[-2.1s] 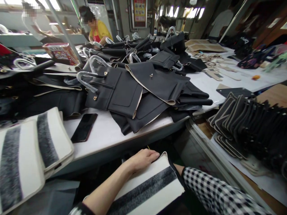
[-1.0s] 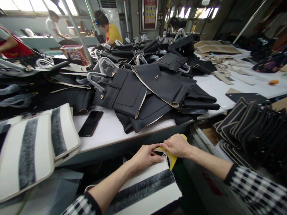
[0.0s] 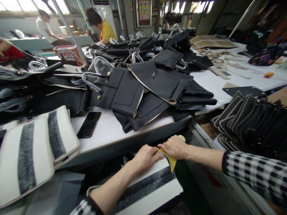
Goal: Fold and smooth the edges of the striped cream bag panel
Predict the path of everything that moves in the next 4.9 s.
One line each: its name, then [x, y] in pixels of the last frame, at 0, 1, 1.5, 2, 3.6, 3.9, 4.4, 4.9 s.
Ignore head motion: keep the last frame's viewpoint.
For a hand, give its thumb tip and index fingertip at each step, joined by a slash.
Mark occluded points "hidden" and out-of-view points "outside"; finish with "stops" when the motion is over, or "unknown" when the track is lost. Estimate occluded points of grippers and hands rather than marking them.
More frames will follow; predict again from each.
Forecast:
yellow scraper tool: [172, 155] [169, 159] [160, 156] [104, 182] [75, 191] [74, 192] [76, 191] [79, 190]
striped cream bag panel: [140, 188] [141, 188] [145, 185] [125, 202] [117, 199] [108, 207] [110, 206] [114, 204]
left hand: [163, 155]/[158, 159] [157, 159]/[156, 158] [140, 174]/[136, 161] [74, 201]/[88, 203] [64, 197]/[76, 195] outside/[58, 211] outside outside/[69, 209]
right hand: [159, 146]/[166, 150] [160, 148]/[167, 157] [156, 150]/[152, 147] [89, 178]/[107, 178] outside/[73, 191] [45, 214]/[72, 192] [47, 214]/[75, 190] [52, 211]/[78, 189]

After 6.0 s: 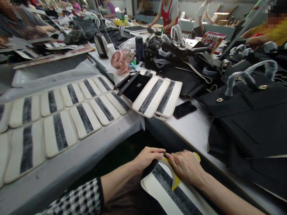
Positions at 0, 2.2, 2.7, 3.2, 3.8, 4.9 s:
yellow scraper tool: [178, 172] [136, 200] [138, 197] [138, 198] [140, 203] [154, 210]
striped cream bag panel: [179, 197] outside outside outside outside outside
right hand: [167, 155]/[173, 165] [138, 189]/[132, 185] [143, 187]/[135, 181] [145, 187]/[135, 182] [147, 188]/[135, 192] [161, 195]/[143, 195]

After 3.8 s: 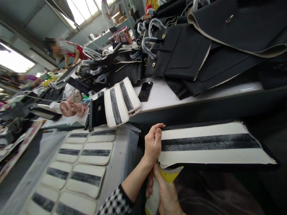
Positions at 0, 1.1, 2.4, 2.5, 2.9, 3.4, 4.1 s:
yellow scraper tool: [162, 181] [172, 176] [189, 108] [174, 96] [160, 93] [165, 94] [165, 94]
striped cream bag panel: [210, 143] [214, 143] [203, 148] [205, 146] [197, 143] [203, 145] [199, 146]
left hand: [159, 128]/[164, 126] [163, 125]/[167, 123] [156, 164]/[149, 148] [160, 165]/[149, 147] [165, 162]/[150, 141] [152, 159]/[148, 144] [155, 150]/[150, 139]
right hand: [154, 165]/[152, 178] [164, 158]/[160, 173] [185, 111]/[180, 114] [173, 104]/[172, 102] [157, 97]/[160, 91] [167, 157]/[155, 150] [180, 178]/[169, 167]

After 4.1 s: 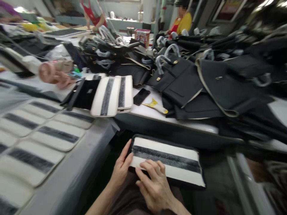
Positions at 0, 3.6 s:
striped cream bag panel: [166, 159] [157, 174]
left hand: [132, 151]/[131, 140] [142, 148]/[144, 138]

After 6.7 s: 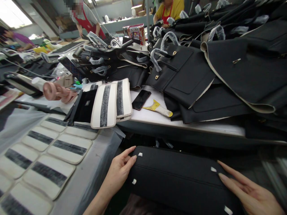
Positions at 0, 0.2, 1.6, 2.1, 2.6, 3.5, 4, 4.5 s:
black base panel with four studs: [179, 181] [180, 182] [175, 182] [176, 181] [177, 180] [175, 193] [173, 188] [171, 189]
left hand: [136, 156]/[136, 148] [139, 156]/[137, 148] [135, 156]/[137, 149] [134, 157]/[136, 149] [143, 161]/[138, 150] [124, 177]/[126, 171] [125, 179]/[134, 175] [143, 185]/[139, 179]

